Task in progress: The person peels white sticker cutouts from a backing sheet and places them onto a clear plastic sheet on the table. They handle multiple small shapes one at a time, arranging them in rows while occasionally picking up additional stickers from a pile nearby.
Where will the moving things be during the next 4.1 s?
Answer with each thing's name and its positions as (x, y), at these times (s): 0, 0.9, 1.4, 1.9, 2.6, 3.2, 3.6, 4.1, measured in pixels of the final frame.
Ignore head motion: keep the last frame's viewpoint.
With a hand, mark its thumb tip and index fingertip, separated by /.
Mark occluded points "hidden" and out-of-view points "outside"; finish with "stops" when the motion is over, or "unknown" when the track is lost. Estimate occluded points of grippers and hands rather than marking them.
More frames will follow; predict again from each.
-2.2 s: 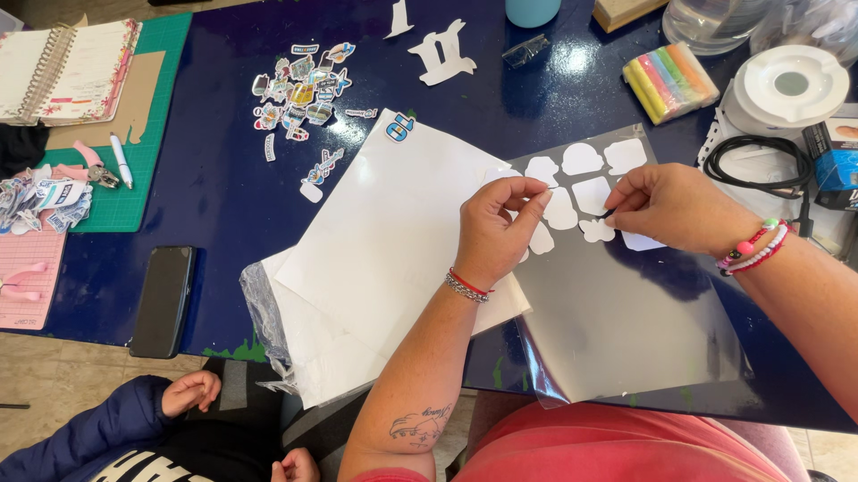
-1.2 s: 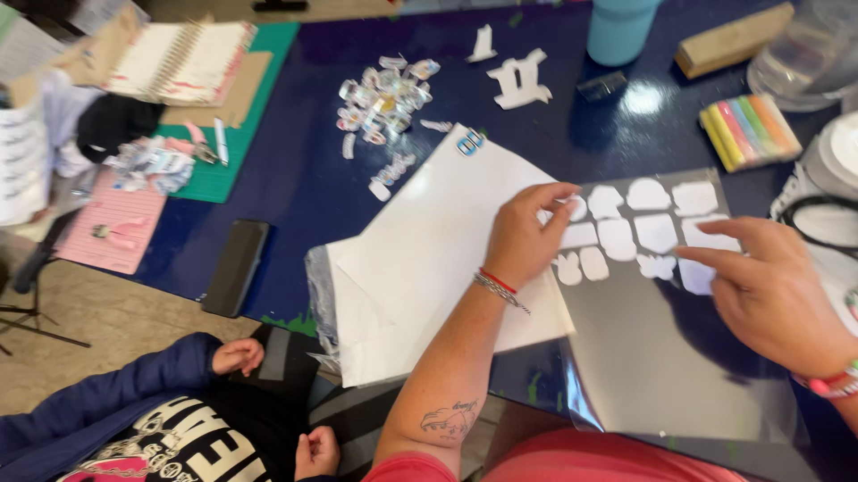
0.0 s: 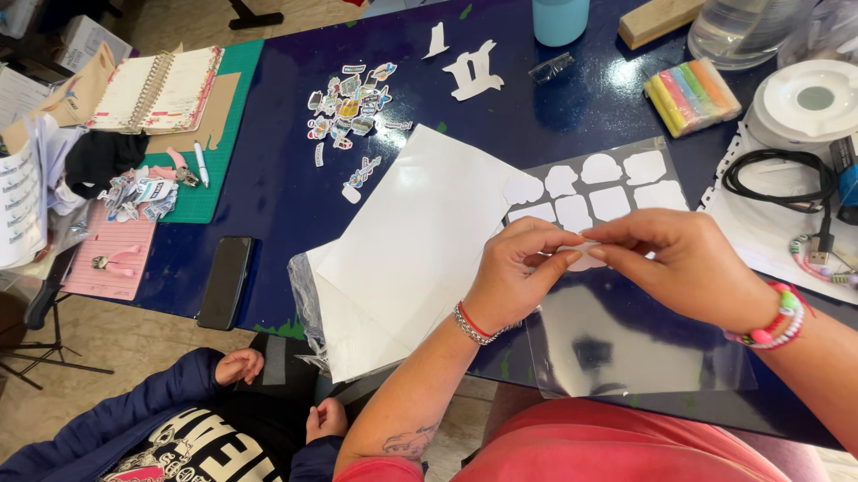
rounded sticker with blue print and white back: (583, 254) (680, 264) (691, 274) (577, 285) (549, 280) stops
plastic-wrapped pack of sheets: (375, 321) (410, 318) (407, 304) (395, 287) stops
left hand: (573, 255)/(579, 237) (479, 335)/(484, 312) (472, 337)/(475, 309) (499, 353)/(508, 328) (534, 343)/(519, 317) (541, 347)/(524, 319) stops
right hand: (602, 254)/(591, 235) (706, 265)/(696, 250) (720, 274)/(712, 264) (597, 280)/(588, 273) (561, 272)/(561, 271) (559, 272)/(561, 270) (553, 272)/(560, 268) (546, 280)/(546, 263)

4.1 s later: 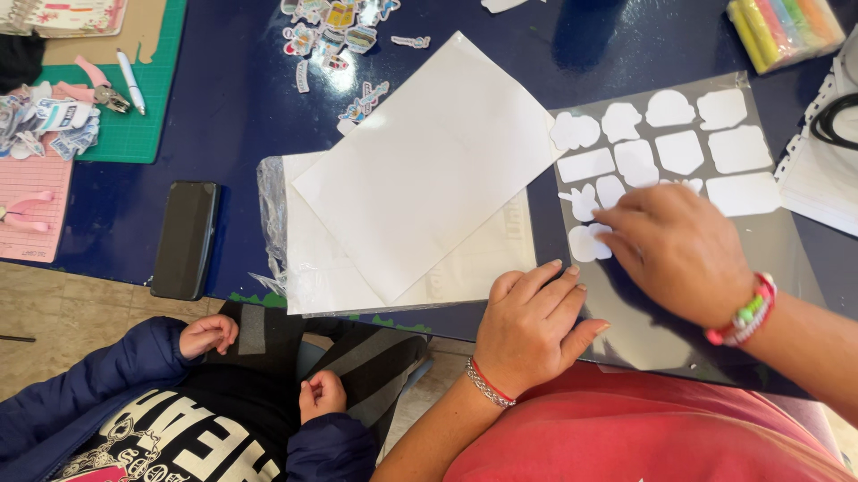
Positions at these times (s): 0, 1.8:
left hand: (606, 324)/(581, 291) (409, 27)/(412, 18)
right hand: (602, 244)/(602, 225) (812, 254)/(832, 226)

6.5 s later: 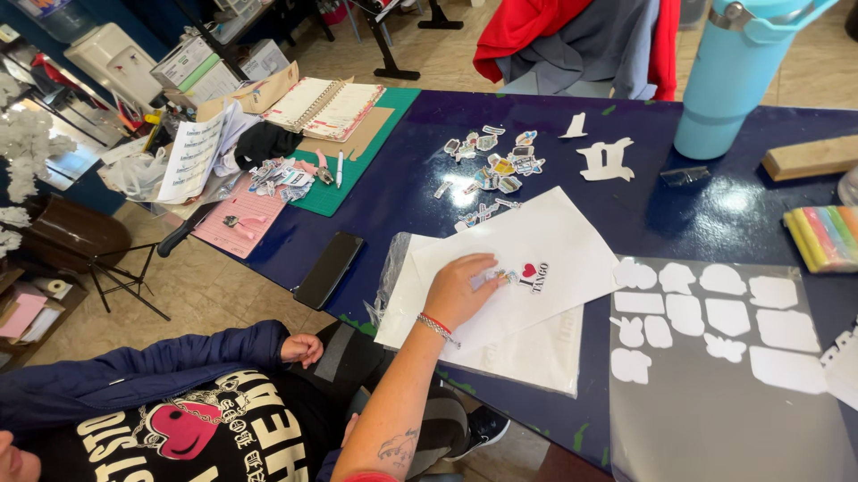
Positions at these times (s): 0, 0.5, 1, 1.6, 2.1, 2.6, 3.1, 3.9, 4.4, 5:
small tapered white sticker: hidden hidden hidden (705, 316) (724, 321) (691, 361) (688, 358) (692, 348) stops
left hand: (498, 278)/(493, 262) (475, 198)/(471, 178) (460, 178)/(466, 170) (690, 319)/(711, 308) (709, 331)/(709, 321) (674, 278)/(682, 282) (676, 283)/(680, 288) (672, 275)/(676, 280) (612, 257)/(619, 253) (469, 227)/(461, 217)

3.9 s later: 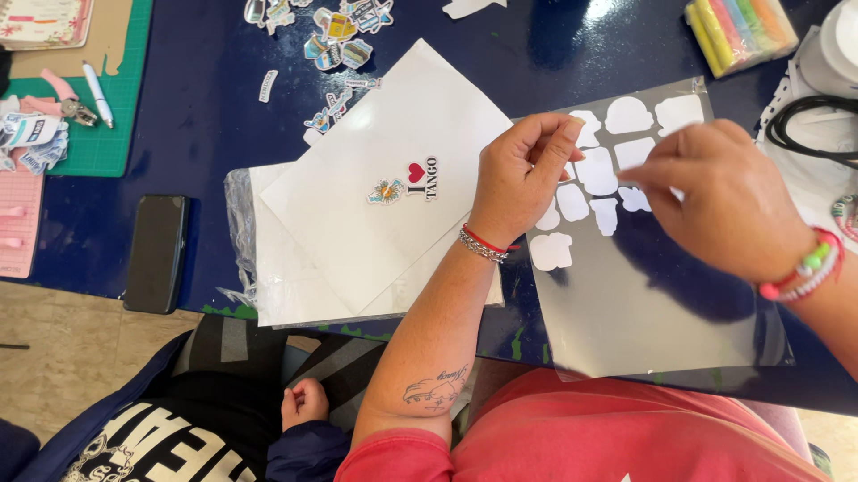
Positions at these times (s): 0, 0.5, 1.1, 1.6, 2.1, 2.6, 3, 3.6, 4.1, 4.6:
small jagged white sticker: hidden hidden hidden hidden (639, 263) (613, 246) (604, 244) stops
left hand: (575, 130)/(580, 131) (502, 129)/(509, 119) (326, 128)/(311, 116) (312, 110)/(295, 100) (620, 274)/(635, 260) (592, 245)/(610, 208) (581, 192)/(583, 174) (568, 239)/(571, 223) stops
right hand: (639, 199)/(621, 183) (645, 246)/(609, 221) (685, 197)/(662, 189) (733, 225)/(720, 208) (664, 246)/(641, 223) (637, 247)/(626, 236) (628, 245)/(620, 238) (618, 240)/(614, 236) stops

